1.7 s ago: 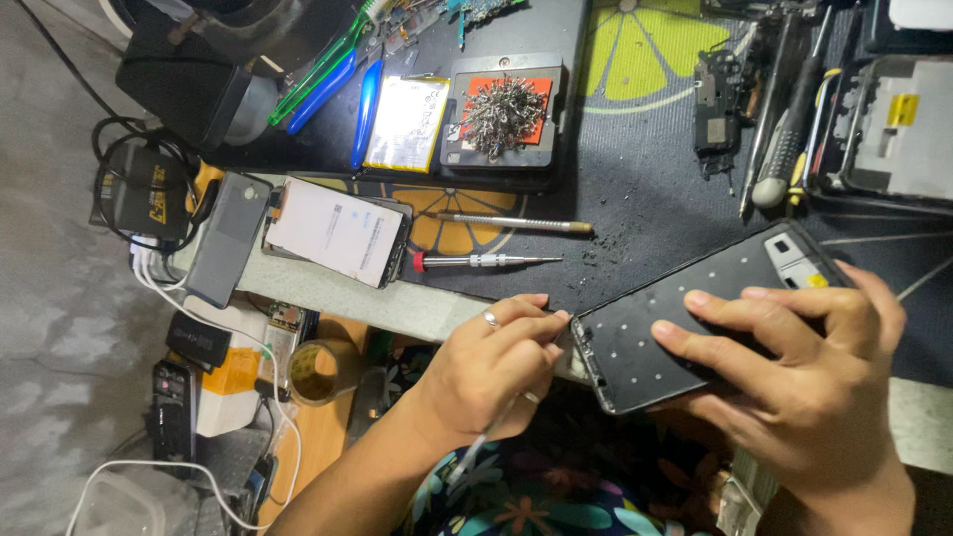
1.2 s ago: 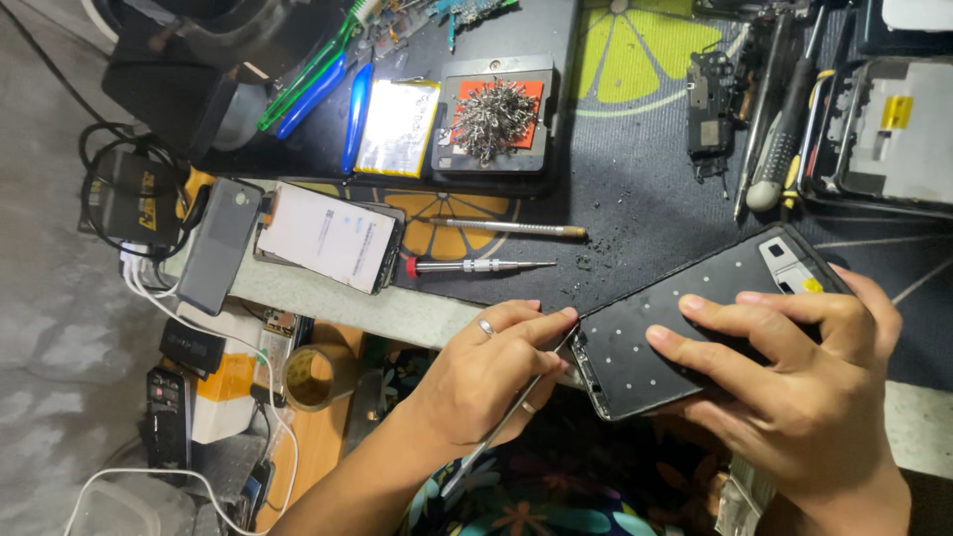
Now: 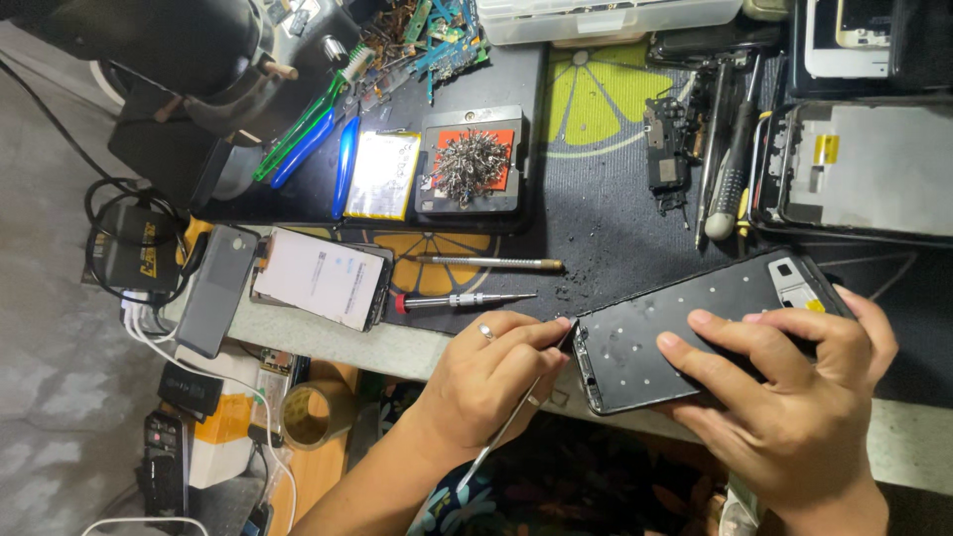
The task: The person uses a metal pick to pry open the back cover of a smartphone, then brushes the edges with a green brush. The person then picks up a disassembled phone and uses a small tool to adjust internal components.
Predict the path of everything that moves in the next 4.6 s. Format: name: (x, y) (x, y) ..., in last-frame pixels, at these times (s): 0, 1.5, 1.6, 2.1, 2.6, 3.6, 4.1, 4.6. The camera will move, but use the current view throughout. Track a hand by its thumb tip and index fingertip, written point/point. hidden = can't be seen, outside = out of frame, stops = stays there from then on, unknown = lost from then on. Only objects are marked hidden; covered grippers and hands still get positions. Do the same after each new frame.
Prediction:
black smartphone frame: (709, 332) (707, 324) (705, 324) (704, 332) (703, 334) (670, 357) (667, 353) (662, 355)
thin metal pick: (515, 411) (519, 404) (518, 405) (534, 396) (544, 403) (529, 418) (520, 433) (508, 445)
left hand: (562, 362)/(547, 354) (559, 353)/(546, 359) (560, 350)/(548, 356) (586, 352)/(579, 344) (588, 355)/(584, 347) (575, 381)/(557, 375) (560, 405)/(562, 383) (549, 403)/(543, 392)
right hand: (669, 409)/(674, 342) (673, 403)/(676, 338) (673, 404)/(673, 339) (668, 416)/(661, 349) (667, 413)/(663, 350) (639, 442)/(633, 372) stops

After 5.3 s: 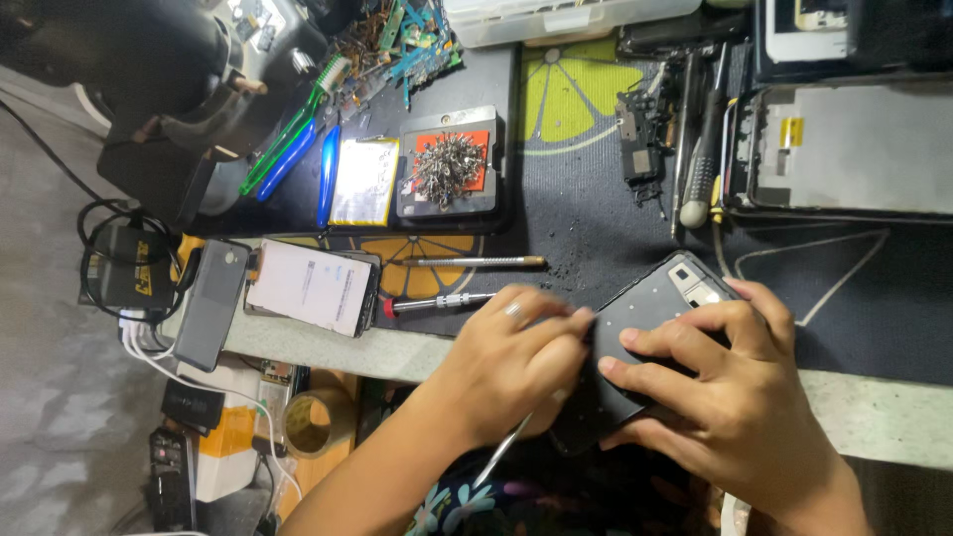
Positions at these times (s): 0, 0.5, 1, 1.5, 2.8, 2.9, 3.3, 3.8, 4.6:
thin metal pick: (533, 409) (518, 417) (511, 423) (490, 426) (446, 421) (444, 419) (459, 427) (471, 439) (444, 417)
left hand: (565, 379)/(570, 350) (548, 397)/(553, 372) (545, 394)/(548, 378) (541, 384)/(525, 384) (508, 372)/(487, 378) (509, 371)/(485, 376) (515, 367)/(493, 378) (519, 380)/(508, 381) (489, 393)/(496, 368)
right hand: (620, 438)/(616, 367) (620, 436)/(613, 365) (617, 437)/(613, 369) (623, 429)/(613, 363) (613, 421)/(606, 357) stops

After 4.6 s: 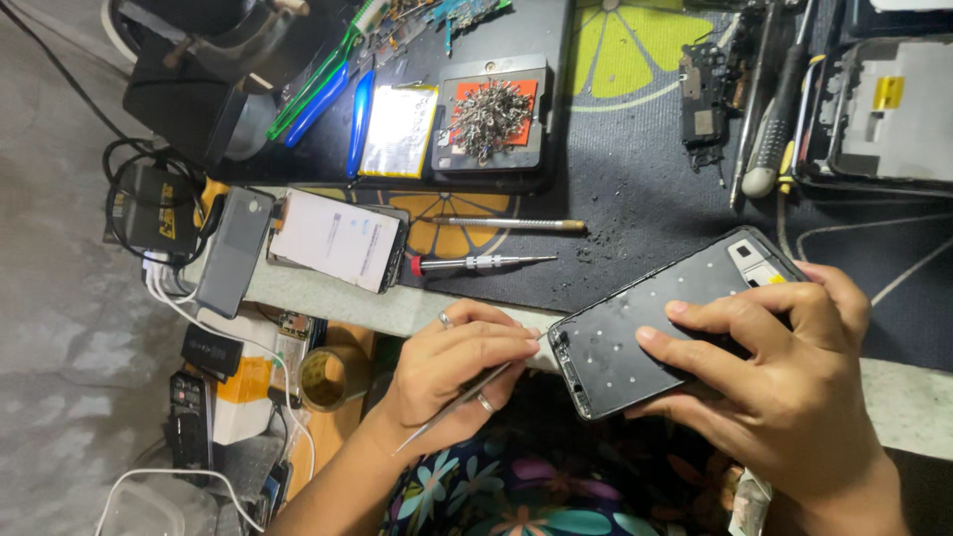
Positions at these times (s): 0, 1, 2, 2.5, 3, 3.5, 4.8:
thin metal pick: (469, 393) (469, 383) (494, 410) (477, 383) (504, 395) (524, 393) (613, 335)
left hand: (517, 370)/(528, 345) (505, 359)/(532, 347) (533, 377)/(547, 349) (523, 360)/(529, 345) (544, 353)/(560, 342) (571, 350)/(580, 337) (647, 314)/(664, 288)

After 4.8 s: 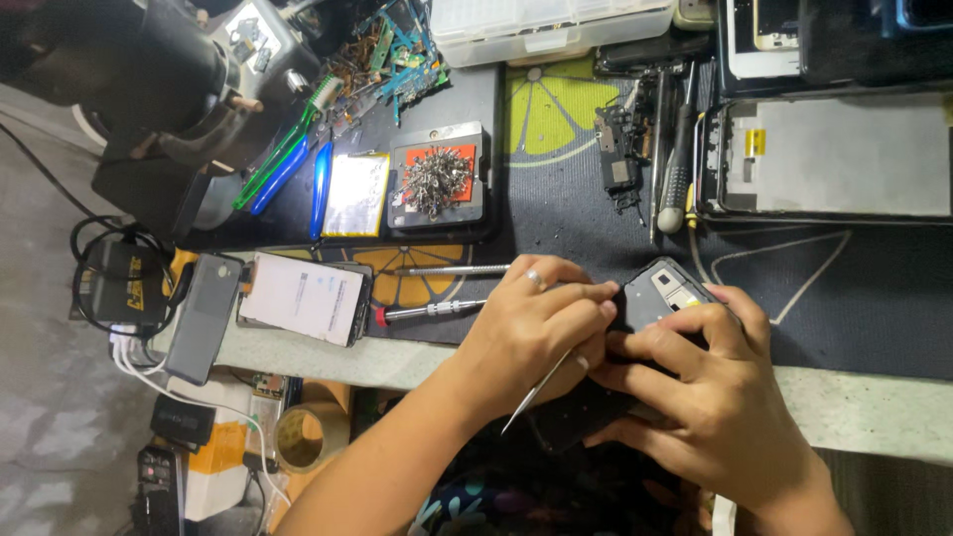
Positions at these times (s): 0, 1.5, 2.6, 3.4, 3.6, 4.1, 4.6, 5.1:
black smartphone frame: (625, 354) (620, 351) (624, 350) (623, 356) (624, 355) (622, 353) (610, 362) (594, 374)
thin metal pick: (561, 363) (452, 419) (459, 424) (513, 402) (498, 421) (517, 410) (553, 376) (491, 376)
left hand: (590, 342)/(598, 317) (508, 392)/(502, 371) (516, 387)/(500, 379) (561, 352)/(546, 350) (544, 361)/(531, 360) (557, 360)/(545, 353) (593, 338)/(586, 321) (559, 354)/(546, 337)
right hand: (596, 436)/(607, 373) (607, 431)/(592, 363) (605, 434)/(593, 364) (602, 437)/(593, 367) (602, 436)/(593, 367) (602, 431)/(590, 364) (597, 436)/(588, 377) (591, 444)/(579, 392)

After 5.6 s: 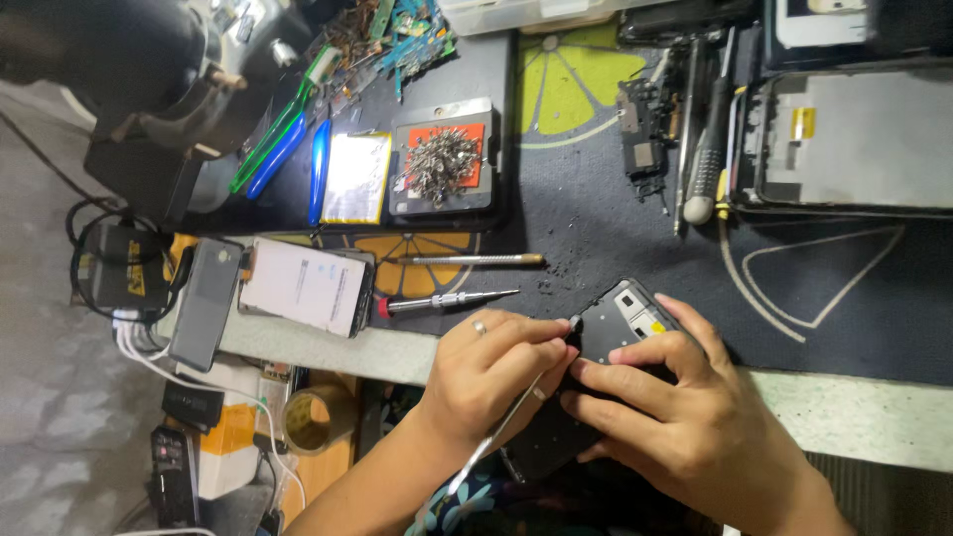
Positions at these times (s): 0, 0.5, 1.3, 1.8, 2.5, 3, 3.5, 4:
thin metal pick: (514, 409) (516, 413) (526, 410) (536, 405) (519, 415) (521, 395) (525, 382) (560, 382)
left hand: (569, 358)/(559, 349) (573, 349)/(560, 348) (575, 356)/(572, 340) (584, 351)/(584, 328) (569, 359)/(560, 349) (565, 349)/(557, 339) (583, 329)/(563, 330) (606, 319)/(592, 316)

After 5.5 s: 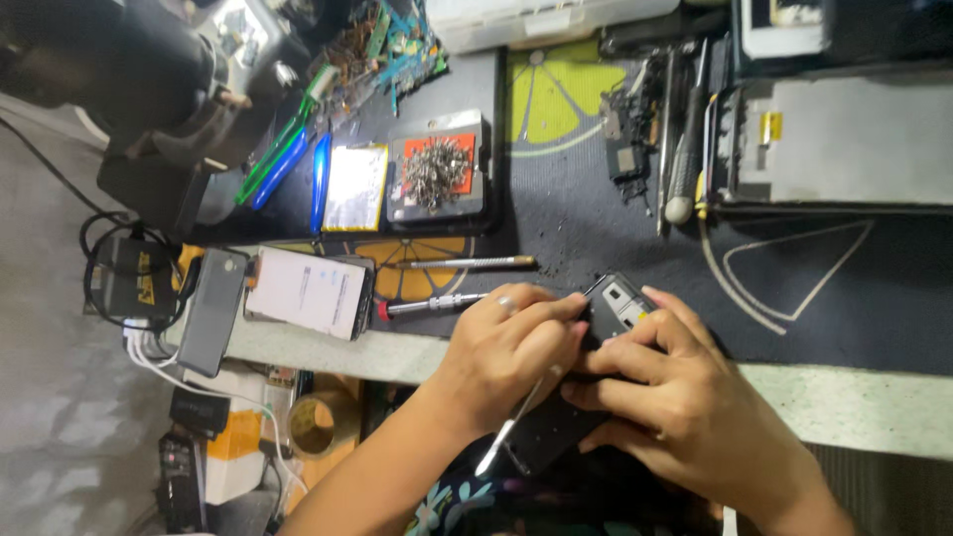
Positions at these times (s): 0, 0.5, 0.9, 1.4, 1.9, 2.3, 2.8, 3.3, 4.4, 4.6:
black smartphone frame: (581, 375) (580, 378) (583, 375) (575, 364) (582, 369) (588, 375) (595, 371) (596, 377) (598, 379) (622, 373)
thin metal pick: (536, 387) (546, 377) (547, 379) (439, 370) (478, 395) (537, 359) (550, 361) (546, 357) (537, 359) (550, 360)
left hand: (576, 337)/(561, 337) (595, 316)/(578, 324) (588, 323)/(578, 323) (513, 336)/(496, 322) (537, 350)/(532, 331) (575, 315)/(583, 296) (585, 319)/(587, 292) (588, 298)/(583, 297) (580, 312)/(577, 300) (583, 320)/(584, 300)
right hand: (592, 449)/(571, 399) (592, 449)/(572, 402) (591, 447)/(571, 397) (590, 429)/(572, 383) (606, 400)/(573, 374) (611, 398)/(602, 394) (617, 395)/(605, 390) (623, 401)/(605, 390) (627, 401)/(600, 390) (632, 389)/(627, 372)

